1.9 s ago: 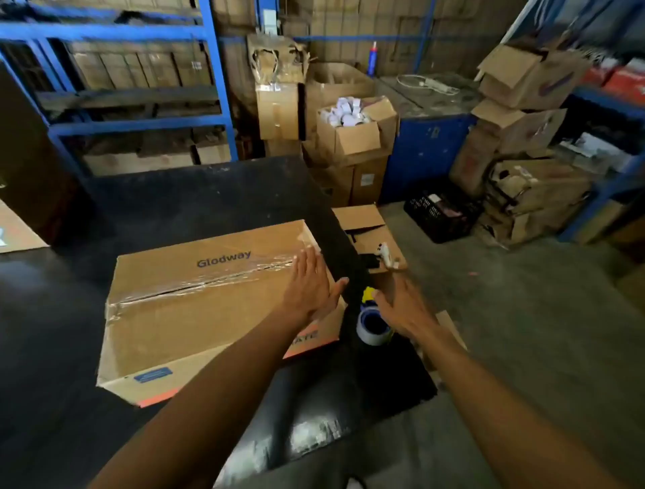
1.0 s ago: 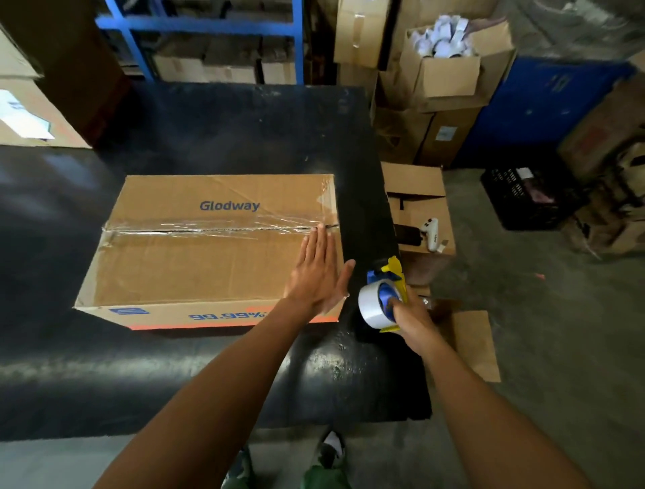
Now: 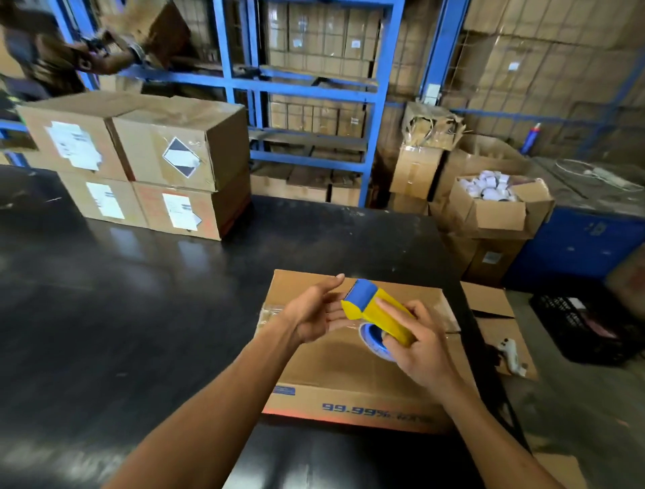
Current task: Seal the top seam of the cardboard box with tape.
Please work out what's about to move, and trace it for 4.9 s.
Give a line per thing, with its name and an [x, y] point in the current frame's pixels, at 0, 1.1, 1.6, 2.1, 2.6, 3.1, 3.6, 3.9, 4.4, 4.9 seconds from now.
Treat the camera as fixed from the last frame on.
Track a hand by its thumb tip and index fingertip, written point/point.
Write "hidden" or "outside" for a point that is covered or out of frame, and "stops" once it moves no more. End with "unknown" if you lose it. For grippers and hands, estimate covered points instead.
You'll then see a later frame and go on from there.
Glodway cardboard box: [358, 353] [358, 353] [358, 353] [369, 342] [373, 342] [365, 346] stops
yellow and blue tape cutter with tape roll: [379, 319] [355, 307] [353, 309] [353, 309] [399, 314] [400, 318] [438, 322] [460, 326] [461, 326] [510, 338]
left hand: [346, 282]/[355, 299] [261, 302]/[261, 305] [250, 314]/[223, 302] [297, 313]/[285, 293] [297, 313]/[284, 294] [384, 348]/[361, 316] [392, 357]/[364, 316] [408, 357]/[372, 312] [460, 373]/[413, 325] [462, 373]/[416, 321]
right hand: [389, 333]/[381, 299] [356, 314]/[342, 299] [354, 319]/[341, 301] [351, 315]/[336, 301] [396, 319]/[379, 309] [398, 326]/[381, 313] [437, 328]/[419, 317] [460, 329]/[446, 322] [459, 331]/[441, 322] [510, 349]/[487, 332]

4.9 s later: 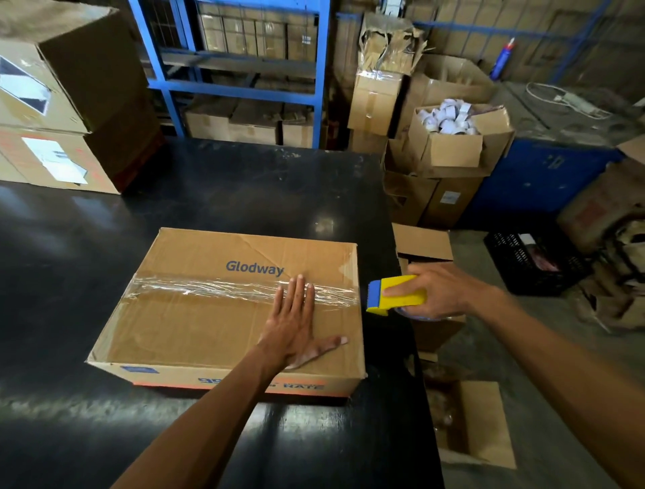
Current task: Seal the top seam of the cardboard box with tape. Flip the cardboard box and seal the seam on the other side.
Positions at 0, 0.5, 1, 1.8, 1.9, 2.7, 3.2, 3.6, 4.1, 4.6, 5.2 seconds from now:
Glodway cardboard box: [237, 311] [238, 308] [234, 301] [277, 329] [277, 331] [265, 339] [265, 339] [265, 339] [265, 339] [266, 332] [271, 331]
yellow and blue tape cutter with tape roll: [399, 296] [387, 313] [398, 288] [334, 362] [338, 376] [257, 411] [263, 434] [251, 440] [250, 436] [252, 430] [309, 437]
left hand: [345, 338]/[308, 281] [370, 287]/[331, 263] [352, 318]/[329, 286] [298, 420]/[319, 375] [299, 421]/[320, 375] [216, 371]/[225, 374] [175, 401]/[176, 405] [176, 406]/[179, 401] [154, 398]/[148, 368] [219, 416]/[233, 370] [220, 414]/[236, 369]
right hand: [400, 308]/[383, 289] [384, 330]/[370, 310] [393, 288]/[391, 264] [327, 359]/[331, 324] [334, 370]/[335, 339] [262, 430]/[251, 383] [265, 467]/[248, 418] [252, 479]/[236, 435] [247, 475]/[236, 426] [254, 475]/[237, 427] [319, 478]/[299, 429]

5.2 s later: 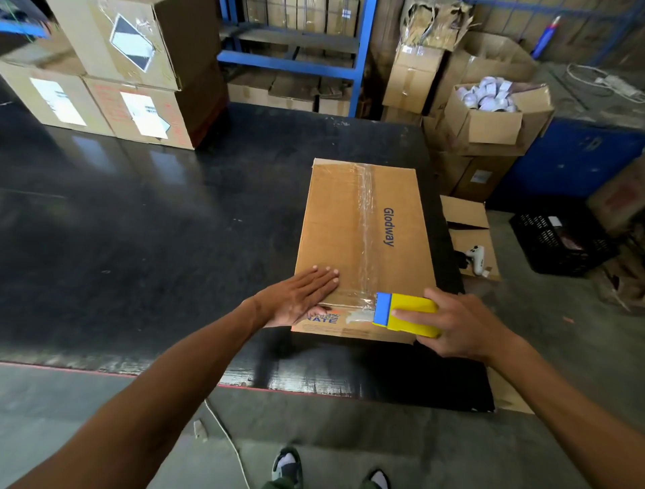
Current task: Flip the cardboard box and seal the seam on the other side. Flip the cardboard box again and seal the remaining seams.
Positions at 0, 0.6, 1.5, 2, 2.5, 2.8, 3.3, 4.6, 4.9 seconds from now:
Glodway cardboard box: [363, 248] [369, 247] [374, 249] [375, 248] [378, 249] [379, 249] [374, 250] [333, 265] [328, 261]
yellow and blue tape cutter with tape roll: [407, 315] [408, 314] [457, 314] [462, 316] [477, 315] [464, 323] [489, 299] [434, 253] [450, 258]
left hand: [324, 307]/[333, 276] [374, 313]/[371, 282] [398, 315]/[405, 277] [407, 315]/[413, 282] [409, 314]/[414, 281] [419, 315]/[414, 283] [447, 288]/[402, 253] [300, 314]/[305, 244] [391, 311]/[373, 257]
right hand: [417, 339]/[398, 310] [416, 342]/[398, 314] [466, 339]/[446, 311] [473, 337]/[449, 315] [487, 338]/[470, 311] [477, 356]/[460, 330] [493, 324]/[482, 297] [431, 245]/[439, 228] [449, 249]/[459, 232]

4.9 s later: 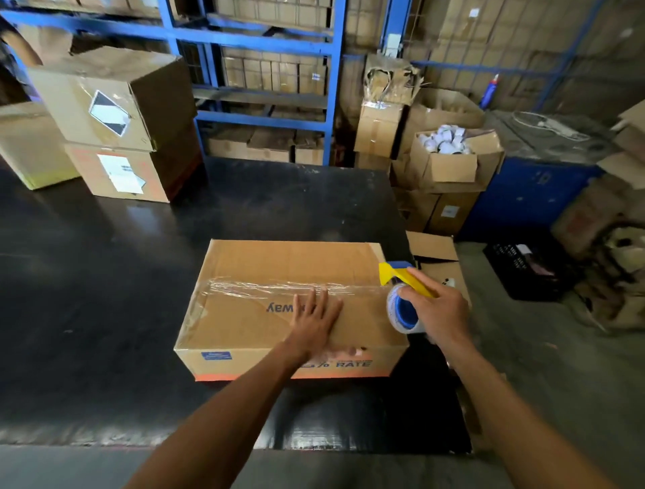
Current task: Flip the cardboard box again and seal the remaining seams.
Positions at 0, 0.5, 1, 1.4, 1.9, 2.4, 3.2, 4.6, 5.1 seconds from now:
Glodway cardboard box: [292, 307] [287, 300] [315, 288] [335, 293] [336, 294] [341, 300] stops
yellow and blue tape cutter with tape roll: [404, 296] [421, 291] [414, 293] [410, 292] [404, 302] [400, 324] [374, 323] [386, 343] [366, 351]
left hand: [356, 352]/[338, 298] [366, 326]/[334, 286] [344, 364]/[346, 306] [370, 366]/[352, 319] [349, 364]/[346, 316] [354, 305]/[344, 298] [334, 307]/[343, 311] [269, 338]/[273, 323] [268, 340]/[256, 340]
right hand: [402, 288]/[410, 271] [417, 281]/[427, 262] [413, 284]/[419, 267] [407, 285]/[412, 266] [399, 295]/[401, 275] [397, 325]/[396, 298] [381, 337]/[368, 308] [393, 367]/[373, 340] [381, 386]/[357, 360]

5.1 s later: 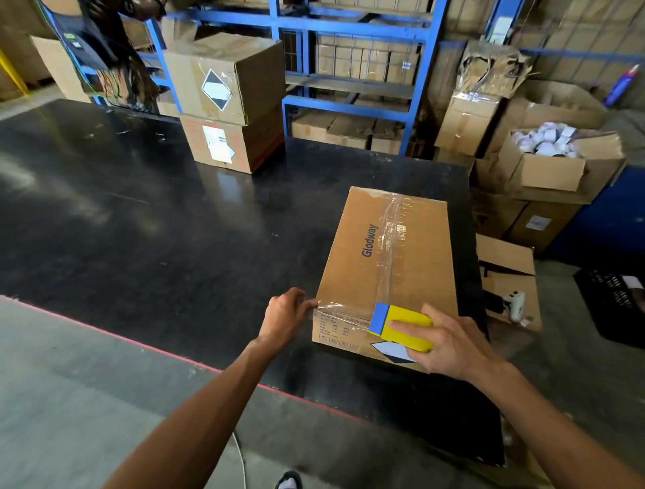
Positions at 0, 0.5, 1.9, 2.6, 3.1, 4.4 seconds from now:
yellow and blue tape cutter with tape roll: [403, 328] [402, 326] [446, 340] [442, 340] [484, 347] [478, 348]
left hand: [314, 299]/[303, 297] [329, 310]/[339, 291] [347, 321]/[361, 300] [393, 332]/[404, 306] [402, 335]/[414, 308] [437, 338]/[444, 309]
right hand: [412, 363]/[393, 333] [409, 355]/[391, 329] [451, 368]/[433, 333] [452, 367]/[435, 338] [495, 372]/[476, 340] [493, 382]/[478, 347]

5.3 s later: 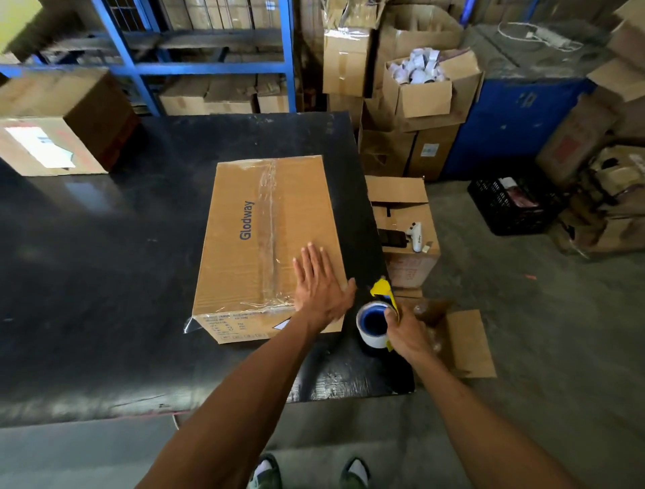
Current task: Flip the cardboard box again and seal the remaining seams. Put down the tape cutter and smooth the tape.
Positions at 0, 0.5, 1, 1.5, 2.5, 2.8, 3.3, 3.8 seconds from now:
Glodway cardboard box: [270, 247] [270, 247] [266, 245] [255, 249] [240, 242] [246, 226] [250, 219] [248, 220]
yellow and blue tape cutter with tape roll: [379, 318] [376, 331] [374, 336] stops
left hand: [354, 276]/[319, 246] [352, 272]/[320, 248] [302, 271]/[257, 254] [239, 290]/[227, 248] [209, 262]/[190, 238] [211, 239]/[198, 218] [227, 251]/[210, 216] [227, 259]/[209, 218]
right hand: [389, 309]/[392, 308] [382, 320]/[389, 324] [307, 242]/[314, 219] [261, 277]/[286, 256] [282, 244]/[299, 220] [281, 234]/[302, 209] [280, 248]/[292, 211] [278, 248]/[291, 211]

